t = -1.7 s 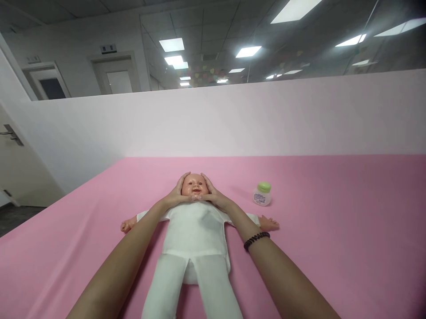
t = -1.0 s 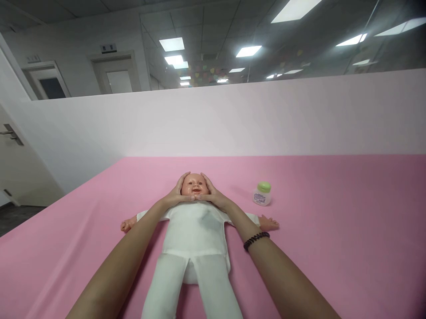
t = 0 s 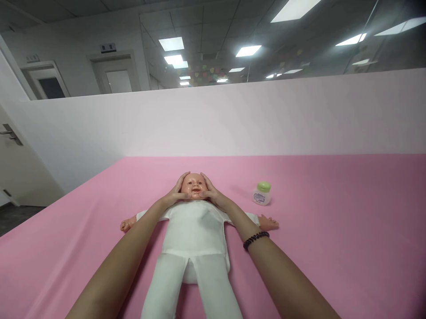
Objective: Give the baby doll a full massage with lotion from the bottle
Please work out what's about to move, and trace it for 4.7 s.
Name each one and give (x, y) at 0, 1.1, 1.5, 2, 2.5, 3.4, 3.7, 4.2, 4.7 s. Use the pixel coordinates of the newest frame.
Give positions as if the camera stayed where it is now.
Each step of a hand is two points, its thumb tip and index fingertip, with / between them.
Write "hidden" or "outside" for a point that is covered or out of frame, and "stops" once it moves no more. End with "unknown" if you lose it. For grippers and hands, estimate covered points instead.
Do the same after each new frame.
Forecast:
left hand: (192, 195)/(190, 172) (195, 196)/(189, 172) (192, 193)/(190, 172) (196, 199)/(189, 172) (195, 198)/(190, 172) (190, 196)/(189, 172) (190, 188)/(190, 172) (185, 179)/(189, 172) (185, 179)/(189, 173)

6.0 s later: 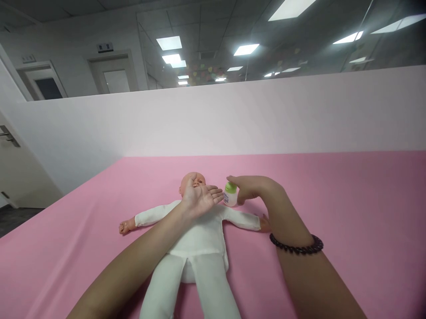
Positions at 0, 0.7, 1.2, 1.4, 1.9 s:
left hand: (198, 173)/(217, 188) (201, 179)/(218, 192) (202, 179)/(218, 192) (202, 180)/(218, 192) (193, 169)/(211, 177)
right hand: (242, 203)/(228, 182) (237, 206)/(229, 184) (232, 207)/(227, 177) (229, 209)/(230, 194) (231, 189)/(228, 187)

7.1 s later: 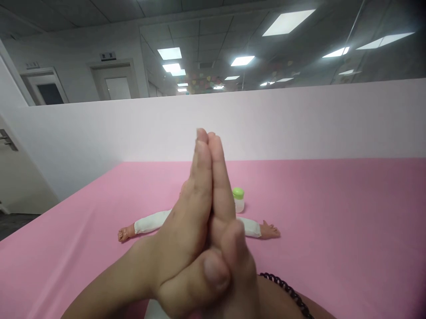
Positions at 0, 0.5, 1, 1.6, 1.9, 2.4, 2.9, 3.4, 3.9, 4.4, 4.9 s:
left hand: (237, 232)/(206, 145) (211, 179)/(211, 162) (208, 215)/(207, 179) (194, 241)/(196, 213) (194, 241)/(196, 212) (194, 247)/(202, 218) (195, 252)/(201, 218) (198, 251)/(202, 217) (195, 247)/(192, 213) (186, 235)/(184, 245) (196, 252)/(202, 217)

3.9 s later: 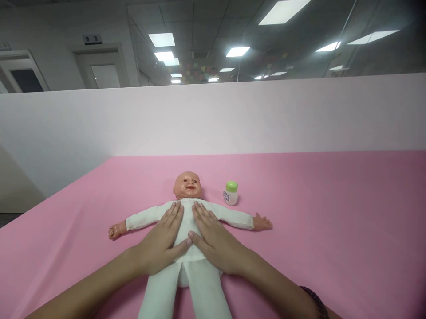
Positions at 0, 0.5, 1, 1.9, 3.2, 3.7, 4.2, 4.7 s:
left hand: (188, 242)/(185, 208) (179, 231)/(177, 240) (189, 246)/(195, 212) (181, 232)/(181, 224) (187, 241)/(188, 206) (184, 237)/(179, 219) (185, 254)/(192, 215) (188, 252)/(191, 210)
right hand: (189, 231)/(192, 207) (199, 224)/(197, 232) (188, 242)/(178, 217) (192, 231)/(197, 209) (187, 237)/(186, 210) (188, 233)/(197, 208) (188, 250)/(176, 240) (186, 249)/(174, 227)

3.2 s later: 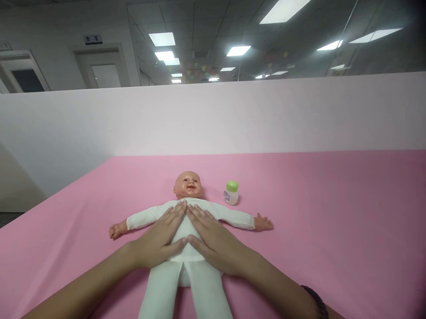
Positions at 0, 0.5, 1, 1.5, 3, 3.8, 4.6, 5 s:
left hand: (187, 240)/(188, 206) (184, 237)/(180, 218) (186, 253)/(193, 215) (188, 252)/(191, 209) (189, 250)/(193, 211) (186, 240)/(178, 222) (189, 250)/(194, 211) (189, 248)/(189, 210)
right hand: (187, 237)/(186, 210) (189, 233)/(198, 208) (189, 249)/(177, 240) (187, 249)/(175, 226) (187, 245)/(181, 219) (196, 228)/(197, 214) (190, 242)/(180, 224) (189, 236)/(190, 211)

